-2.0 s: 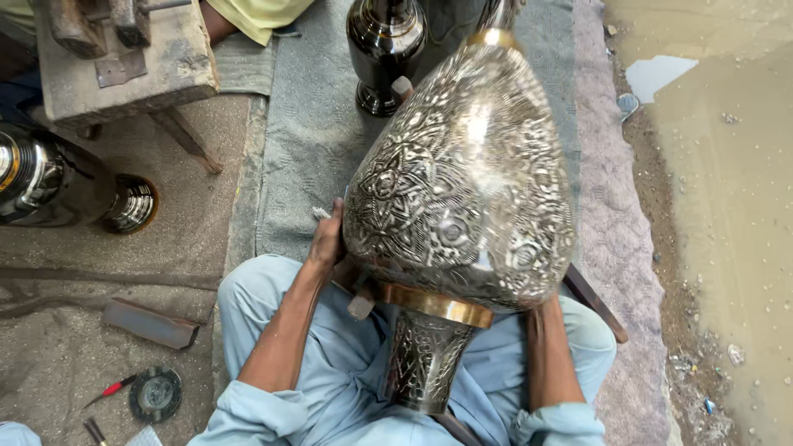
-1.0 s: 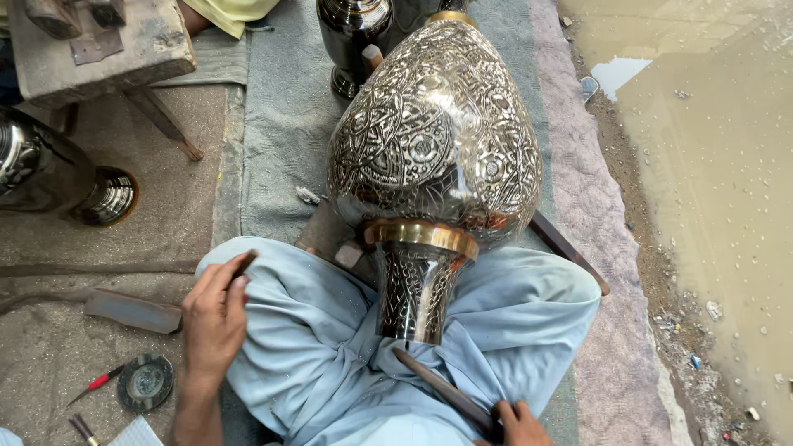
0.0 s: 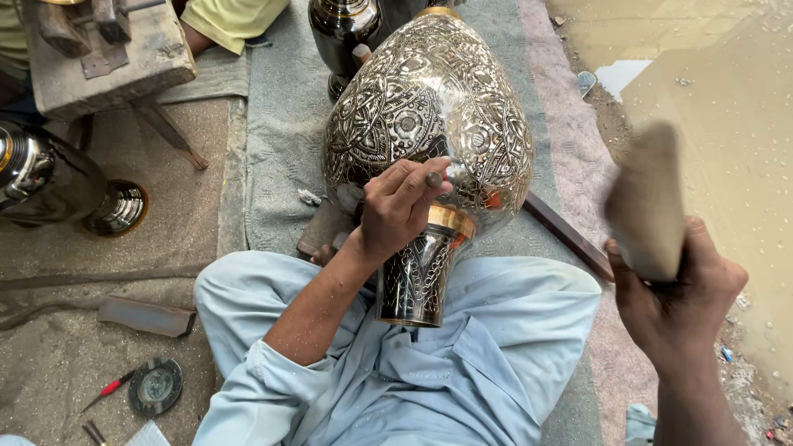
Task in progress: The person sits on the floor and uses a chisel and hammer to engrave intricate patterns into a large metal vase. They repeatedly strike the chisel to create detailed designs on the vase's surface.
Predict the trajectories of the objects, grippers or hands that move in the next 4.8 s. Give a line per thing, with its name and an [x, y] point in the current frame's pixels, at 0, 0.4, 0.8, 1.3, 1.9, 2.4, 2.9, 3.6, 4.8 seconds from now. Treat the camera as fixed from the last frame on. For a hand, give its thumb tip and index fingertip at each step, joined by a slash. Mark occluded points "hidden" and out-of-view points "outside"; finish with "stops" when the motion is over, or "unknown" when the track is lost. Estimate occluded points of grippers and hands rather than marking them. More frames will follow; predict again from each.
small metal chisel: [432, 181] hidden hidden hidden [350, 144] [444, 170] hidden hidden [437, 164]
flat wooden mallet stick: [649, 204] [506, 169] [496, 166] [497, 167] [565, 226] [591, 175] [461, 166] [434, 155] [460, 120]
left hand: [449, 182]/[444, 163] [437, 182]/[433, 176] [443, 181]/[441, 172] [436, 185]/[445, 170] [389, 147]/[382, 139] [452, 180]/[448, 158] [440, 180]/[441, 169] [442, 184]/[442, 171] [444, 171]/[435, 156]
right hand: [610, 237]/[635, 238] [584, 206]/[590, 185] [569, 211]/[589, 197] [596, 215]/[606, 181] [558, 263]/[581, 272] [568, 251]/[588, 253] [601, 223]/[594, 205] [581, 215]/[566, 200] [591, 186]/[591, 182]

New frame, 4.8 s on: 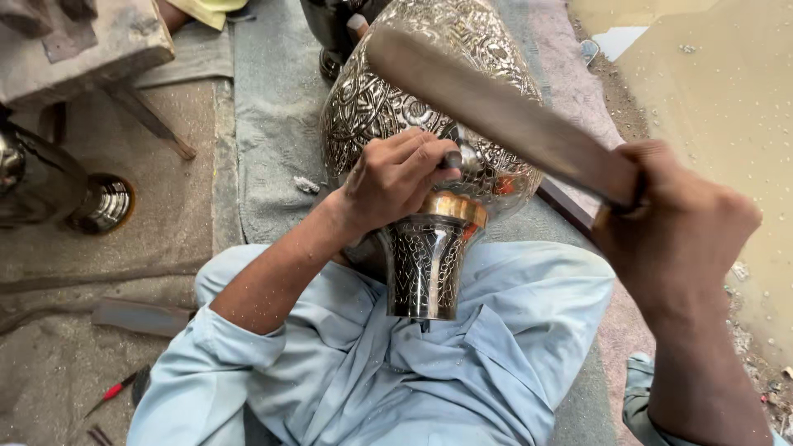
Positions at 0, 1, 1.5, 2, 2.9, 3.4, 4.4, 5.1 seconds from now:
small metal chisel: [451, 160] hidden hidden hidden [465, 161] [475, 166] [465, 155] [470, 160]
flat wooden mallet stick: [506, 119] [504, 142] [503, 162] [508, 165] [682, 123] [528, 159] [731, 160] [658, 149]
left hand: [458, 167]/[449, 151] [460, 173]/[453, 156] [460, 175]/[458, 158] [460, 173]/[460, 147] [463, 174]/[461, 153] [465, 178]/[469, 154] [464, 170]/[466, 142] [466, 176]/[478, 150]
right hand: [615, 183]/[617, 179] [592, 199]/[588, 175] [592, 217]/[583, 188] [609, 211]/[608, 172] [589, 208]/[589, 177] [586, 221]/[584, 202] [591, 177]/[603, 169] [593, 215]/[598, 201]

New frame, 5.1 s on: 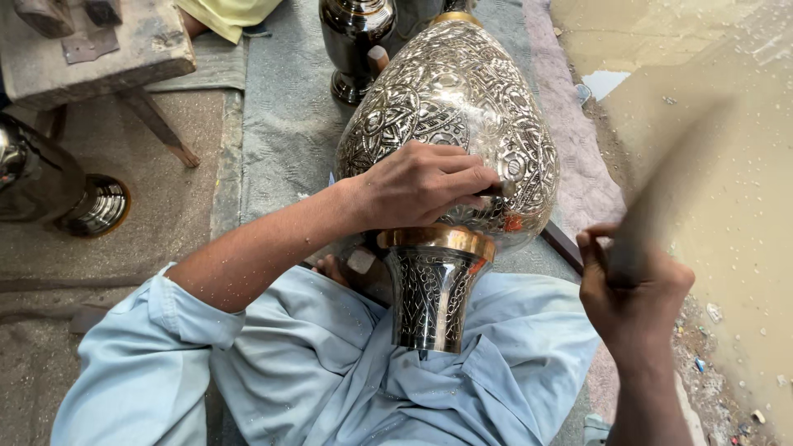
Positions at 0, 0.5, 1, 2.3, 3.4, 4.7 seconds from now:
small metal chisel: [491, 188] [481, 181] hidden [505, 187] [482, 183] [466, 202]
flat wooden mallet stick: [663, 192] [598, 201] [531, 178] [719, 273] [588, 246] [539, 189]
left hand: [485, 203]/[500, 180] [483, 198]/[485, 169] [483, 199]/[490, 171] [490, 199]/[503, 178] [474, 165]/[483, 161] [492, 193]/[480, 174]
right hand: [598, 248]/[603, 236] [616, 223]/[628, 216] [600, 227]/[611, 220] [607, 252]/[621, 248] [575, 303]/[597, 304] [668, 226]/[669, 219]

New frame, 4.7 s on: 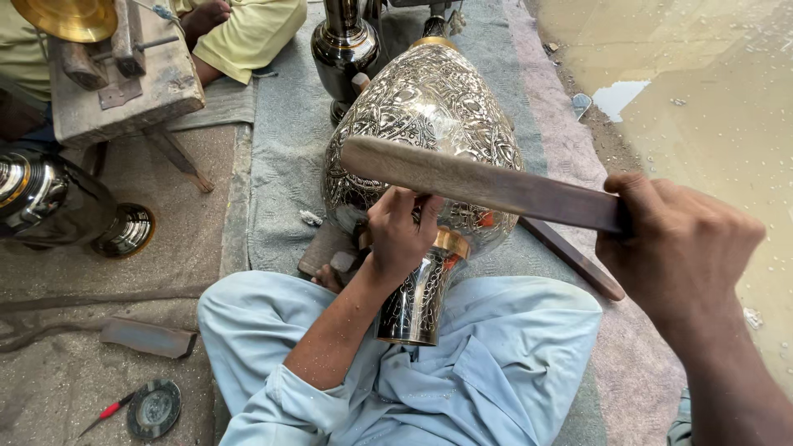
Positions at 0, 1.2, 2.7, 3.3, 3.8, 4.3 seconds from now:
small metal chisel: [419, 203] hidden [441, 194] [444, 194] [444, 203] hidden
flat wooden mallet stick: [486, 186] [471, 189] [498, 186] [502, 177] [475, 156] [450, 199]
left hand: [441, 193]/[428, 178] [441, 194]/[430, 180] [448, 200]/[445, 182] [449, 199]/[448, 179] [445, 198]/[440, 189] [431, 204]/[432, 193]
right hand: [604, 205]/[604, 199] [595, 215]/[591, 206] [619, 228]/[610, 203] [606, 232]/[599, 210] [565, 219]/[573, 198] [578, 224]/[575, 210]

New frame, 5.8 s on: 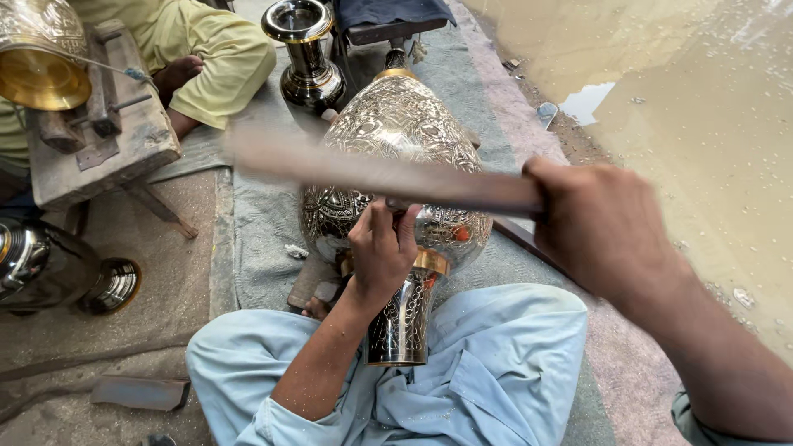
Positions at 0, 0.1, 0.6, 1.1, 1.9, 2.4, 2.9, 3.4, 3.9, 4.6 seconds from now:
small metal chisel: [398, 206] hidden hidden hidden [336, 187] [369, 177] [376, 180] [373, 185] [373, 177] [375, 177]
flat wooden mallet stick: [387, 173] [393, 190] [356, 173] [410, 211] [510, 283] [640, 192] [657, 88] [347, 156] [337, 117] [403, 110]
left hand: [414, 206]/[399, 203] [415, 206]/[402, 200] [416, 208]/[407, 201] [416, 212]/[409, 206] [355, 191]/[346, 180] [387, 188]/[377, 178] [397, 190]/[382, 171] [395, 186]/[381, 185] [394, 186]/[379, 184] [394, 185]/[382, 178]
right hand: [530, 199]/[520, 186] [531, 186]/[526, 178] [518, 194]/[513, 178] [530, 211]/[539, 203] [490, 330]/[504, 312] [541, 319]/[582, 282] [565, 224]/[607, 187] [471, 222]/[428, 162] [480, 208]/[447, 138] [486, 193]/[489, 124]

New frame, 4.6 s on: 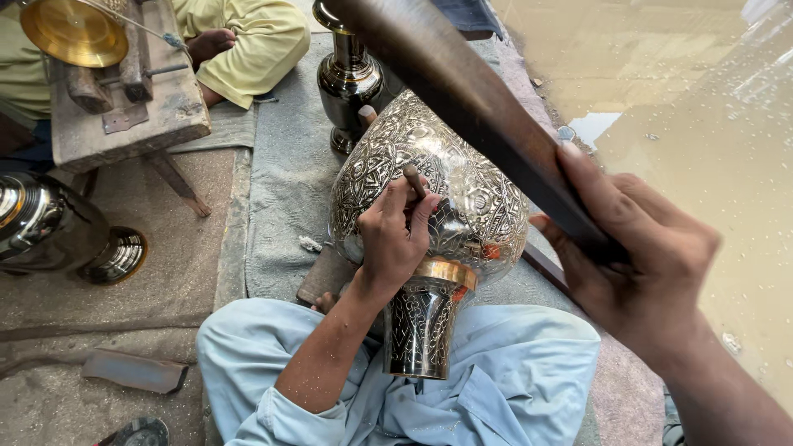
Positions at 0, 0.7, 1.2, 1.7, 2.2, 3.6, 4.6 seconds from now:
small metal chisel: [415, 182] [411, 182] [416, 180] [422, 184] [423, 185] [433, 193] [414, 174]
flat wooden mallet stick: [483, 124] [430, 126] [454, 116] [462, 170] [454, 161] [471, 184] [732, 210]
right hand: [550, 216]/[580, 150] [536, 200]/[526, 148] [542, 202]/[537, 139] [530, 225]/[502, 178] [534, 222]/[523, 169] [547, 256]/[535, 203] [676, 185]/[699, 182]

